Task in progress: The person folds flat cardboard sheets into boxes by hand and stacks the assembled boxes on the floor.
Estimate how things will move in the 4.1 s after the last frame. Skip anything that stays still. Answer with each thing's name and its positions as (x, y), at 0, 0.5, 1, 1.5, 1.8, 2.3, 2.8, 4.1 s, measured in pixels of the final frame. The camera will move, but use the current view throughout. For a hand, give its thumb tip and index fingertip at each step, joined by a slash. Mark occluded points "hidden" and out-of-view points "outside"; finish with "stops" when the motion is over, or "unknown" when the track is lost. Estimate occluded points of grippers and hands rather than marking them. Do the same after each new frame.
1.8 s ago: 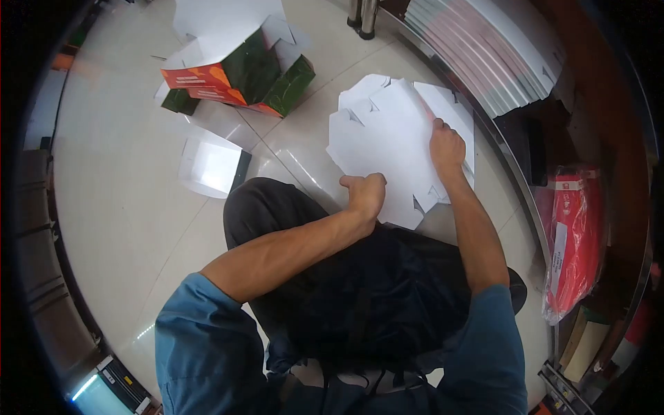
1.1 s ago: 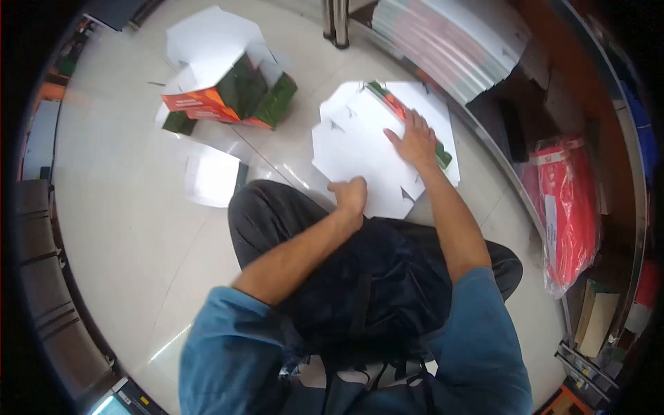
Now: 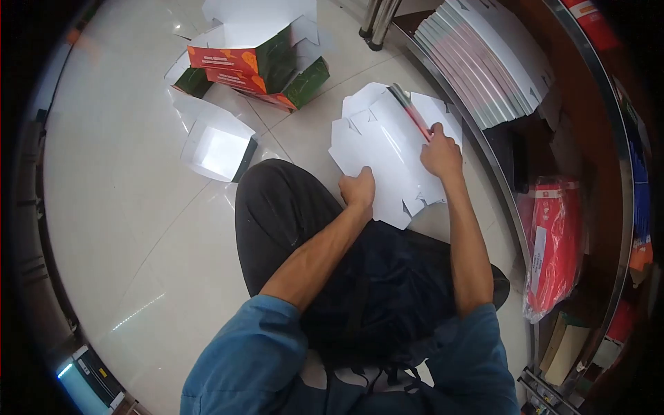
stack of flat cardboard box blanks: (386, 156) (374, 154) (367, 164) (369, 165) (406, 149) (394, 145) (397, 149) (401, 146)
left hand: (366, 171)/(363, 171) (351, 159)/(359, 160) (367, 166)/(358, 164) (330, 159)/(352, 147) (349, 144)/(336, 143) (341, 102)/(328, 107) (350, 108)/(337, 110) (354, 110)/(337, 89)
right hand: (427, 149)/(434, 134) (370, 185)/(379, 167) (391, 129)/(393, 135) (392, 127)/(396, 134) (478, 147)/(454, 146) (442, 176)/(433, 179) (435, 193)/(432, 194) (427, 210)/(461, 179)

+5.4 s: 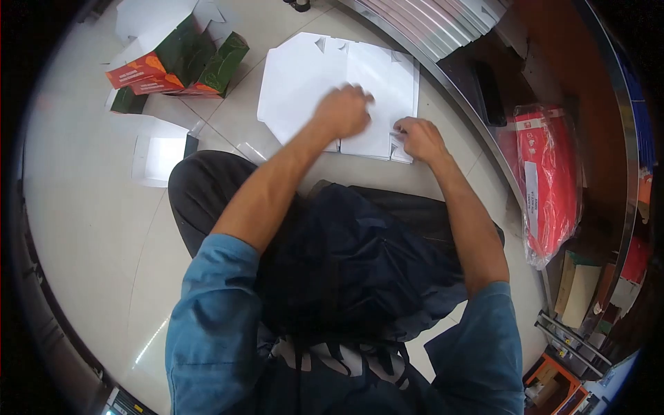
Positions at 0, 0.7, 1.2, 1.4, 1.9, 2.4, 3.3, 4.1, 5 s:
stack of flat cardboard box blanks: (337, 91) (341, 90) (346, 88) (346, 87) (353, 86) (346, 90) (346, 93) (348, 94) (344, 87)
left hand: (364, 118)/(367, 101) (371, 143)/(380, 130) (371, 142)/(383, 124) (371, 141)/(385, 125) (349, 81)/(336, 67) (286, 84)/(266, 76) (285, 80)/(274, 75) (284, 83)/(272, 70) (369, 115)/(373, 102)
right hand: (404, 138)/(399, 129) (413, 136)/(409, 117) (408, 140)/(412, 106) (408, 132)/(415, 105) (413, 116)/(408, 111) (411, 117)/(407, 118) (408, 138)/(403, 131) (408, 139)/(404, 129) (409, 130)/(408, 119)

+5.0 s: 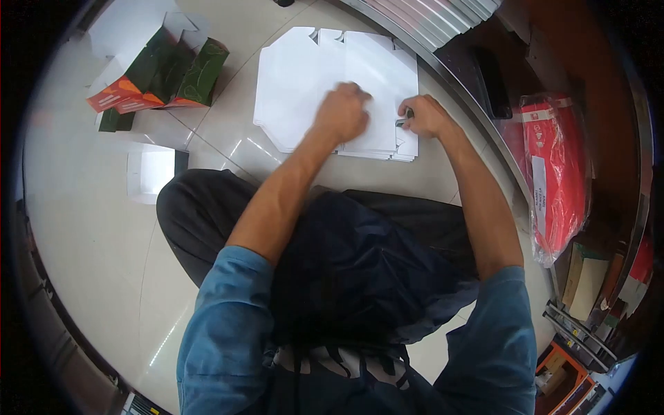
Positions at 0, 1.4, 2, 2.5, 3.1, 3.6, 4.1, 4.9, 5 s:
left hand: (362, 114)/(367, 99) (363, 143)/(369, 134) (360, 121)/(367, 109) (367, 135)/(363, 126) (368, 125)/(356, 82) (366, 126)/(346, 90) (318, 133)/(323, 123) (319, 120)/(330, 81) (319, 119)/(328, 85)
right hand: (408, 126)/(405, 115) (403, 135)/(405, 127) (399, 140)/(397, 131) (388, 138)/(391, 136) (382, 128)/(393, 112) (368, 132)/(365, 102) (363, 126)/(363, 111) (365, 129)/(354, 122) (358, 130)/(353, 121)

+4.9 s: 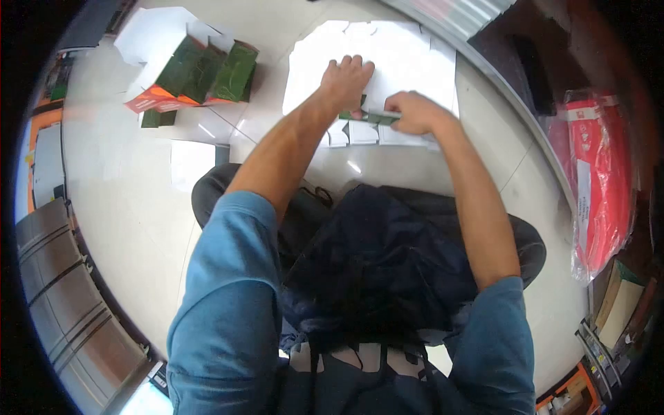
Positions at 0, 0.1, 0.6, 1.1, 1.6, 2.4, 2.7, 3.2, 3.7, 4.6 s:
stack of flat cardboard box blanks: (376, 80) (374, 76) (356, 78) (353, 81) (352, 80) (347, 77) (362, 99) (371, 87) (372, 91) (373, 93)
left hand: (355, 115)/(364, 75) (355, 113)/(362, 79) (367, 132)/(369, 117) (368, 126)/(368, 114) (371, 126)/(372, 118) (380, 137)/(367, 123) (346, 87)/(338, 71) (351, 46)/(347, 36) (357, 62)/(360, 51) (359, 84)/(358, 50)
right hand: (401, 124)/(390, 116) (395, 124)/(390, 115) (367, 45)/(367, 23) (361, 40)/(361, 20) (363, 41)/(363, 25) (358, 45)/(359, 45) (358, 58)/(354, 50) (383, 48)/(376, 29) (381, 47)/(374, 33) (398, 59)/(397, 36)

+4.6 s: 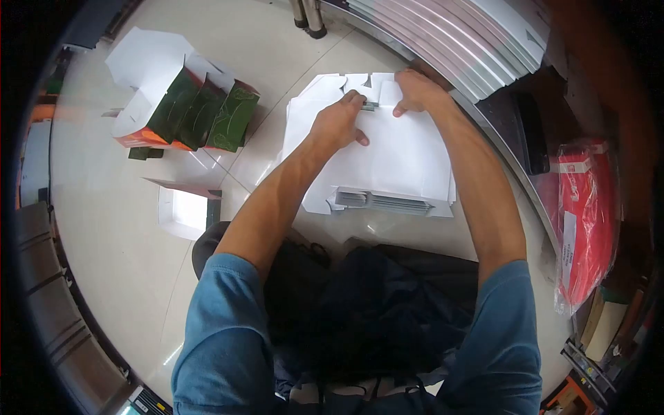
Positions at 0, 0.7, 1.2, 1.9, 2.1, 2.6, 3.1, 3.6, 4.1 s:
stack of flat cardboard box blanks: (373, 149) (363, 150) (368, 163) (371, 163) (368, 162) (364, 167) (368, 177) (361, 163) (313, 261)
left hand: (362, 141)/(362, 102) (369, 99)/(354, 89) (393, 129)/(403, 105) (382, 116)/(378, 110) (381, 115)/(377, 111) (381, 115)/(376, 108) (381, 115)/(376, 106) (400, 187)/(391, 162) (400, 175)/(398, 172)
right hand: (400, 114)/(401, 87) (398, 114)/(399, 109) (378, 152)/(392, 113) (433, 127)/(436, 103) (436, 123)/(437, 114) (422, 156)/(431, 136) (393, 155)/(426, 126) (412, 144)/(433, 112) (443, 237)/(454, 193)

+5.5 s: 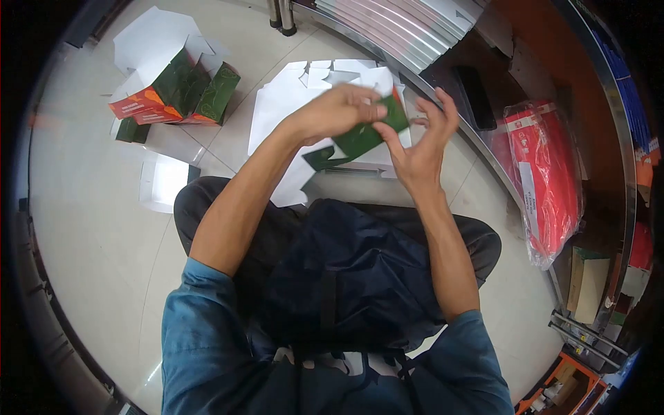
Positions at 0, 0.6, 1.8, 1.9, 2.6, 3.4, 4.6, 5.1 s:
stack of flat cardboard box blanks: (301, 102) (301, 102) (301, 102) (301, 102) (301, 102) (301, 102) (301, 102) (332, 132)
red and green cardboard box: (342, 140) (371, 108) (358, 118) (339, 100) (352, 83) (367, 89) (122, 65) (130, 67)
left hand: (386, 111)/(390, 113) (387, 77)/(380, 59) (380, 79)/(390, 82) (375, 76)/(382, 77) (394, 97)/(399, 87) (362, 101)/(391, 71) (152, 39)/(145, 39) (346, 135)/(340, 117)
right hand: (381, 126)/(422, 95) (375, 144)/(387, 111) (423, 132)/(419, 118) (427, 130)/(426, 113) (396, 125)/(407, 90) (390, 125)/(393, 95) (366, 179)/(362, 161) (374, 164)/(367, 157)

